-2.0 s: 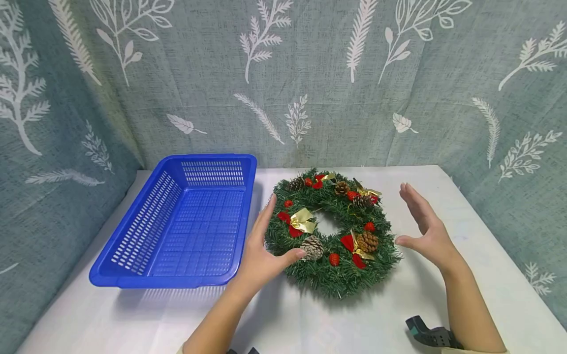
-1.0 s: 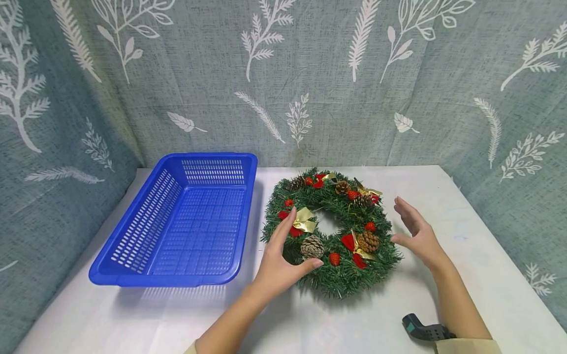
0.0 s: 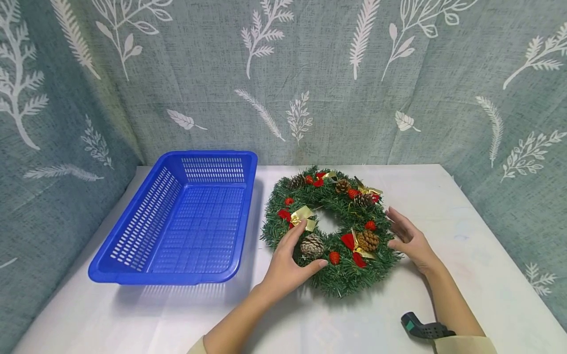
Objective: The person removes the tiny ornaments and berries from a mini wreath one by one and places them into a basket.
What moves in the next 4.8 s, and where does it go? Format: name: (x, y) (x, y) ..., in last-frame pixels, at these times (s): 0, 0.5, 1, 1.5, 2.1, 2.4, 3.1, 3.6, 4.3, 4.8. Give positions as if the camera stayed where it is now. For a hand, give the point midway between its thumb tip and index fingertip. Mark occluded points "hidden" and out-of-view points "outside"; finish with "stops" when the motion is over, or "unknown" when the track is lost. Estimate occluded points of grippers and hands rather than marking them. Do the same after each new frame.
white-tipped pine cone: (312, 246) (312, 246) (312, 246) (311, 244) (311, 245) (311, 244) (309, 239) (307, 239) (298, 231) (288, 224)
left hand: (308, 237) (306, 238) (309, 242) (309, 243) (309, 244) (308, 242) (307, 237) (305, 236) (294, 229) (285, 222)

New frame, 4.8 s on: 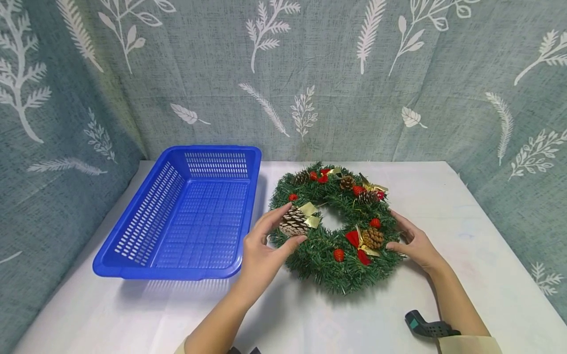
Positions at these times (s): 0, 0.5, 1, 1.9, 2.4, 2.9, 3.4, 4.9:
white-tipped pine cone: (293, 221) (281, 214) (263, 205) (227, 194) (211, 190) (206, 190) (210, 193) hidden
left hand: (290, 219) (277, 213) (259, 205) (223, 190) (205, 187) (200, 186) (204, 188) (234, 196)

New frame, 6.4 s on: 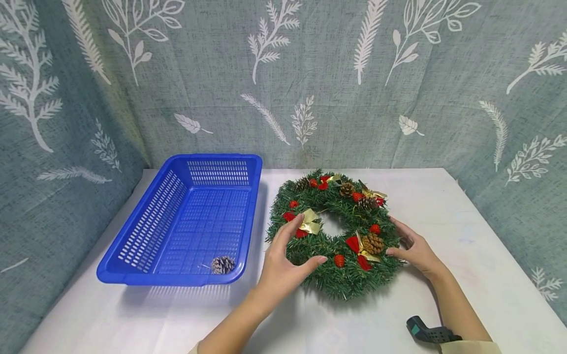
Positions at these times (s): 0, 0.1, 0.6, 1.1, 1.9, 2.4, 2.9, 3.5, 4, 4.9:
left hand: (306, 234) (310, 236) (325, 243) (337, 247) (339, 254) (338, 256) (337, 258) (337, 260) (338, 260) (336, 254)

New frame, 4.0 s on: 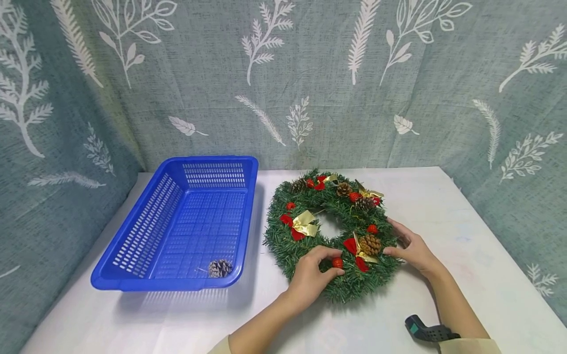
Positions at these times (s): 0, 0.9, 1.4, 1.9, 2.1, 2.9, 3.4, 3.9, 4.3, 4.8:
red berry ornament: (337, 263) (336, 256) (337, 254) (332, 250) (330, 248) (326, 249) (314, 241) (298, 229) (280, 217) (255, 206)
left hand: (336, 260) (333, 254) (334, 255) (329, 250) (328, 249) (325, 251) (313, 243) (296, 231) (277, 218) (253, 208)

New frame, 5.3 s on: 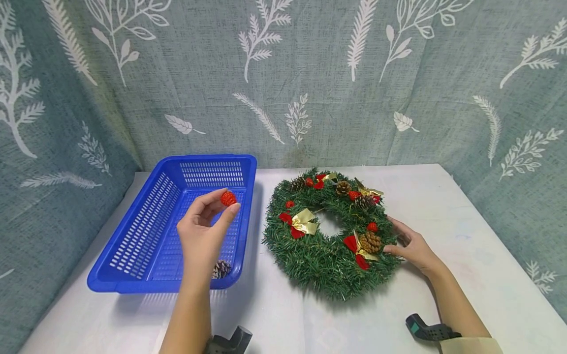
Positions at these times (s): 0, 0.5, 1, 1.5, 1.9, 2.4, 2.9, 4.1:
red berry ornament: (229, 199) (215, 195) (213, 194) (191, 228) (170, 259) stops
left hand: (225, 198) (213, 194) (210, 193) (209, 190) (212, 190) (216, 191) (222, 193) (280, 194)

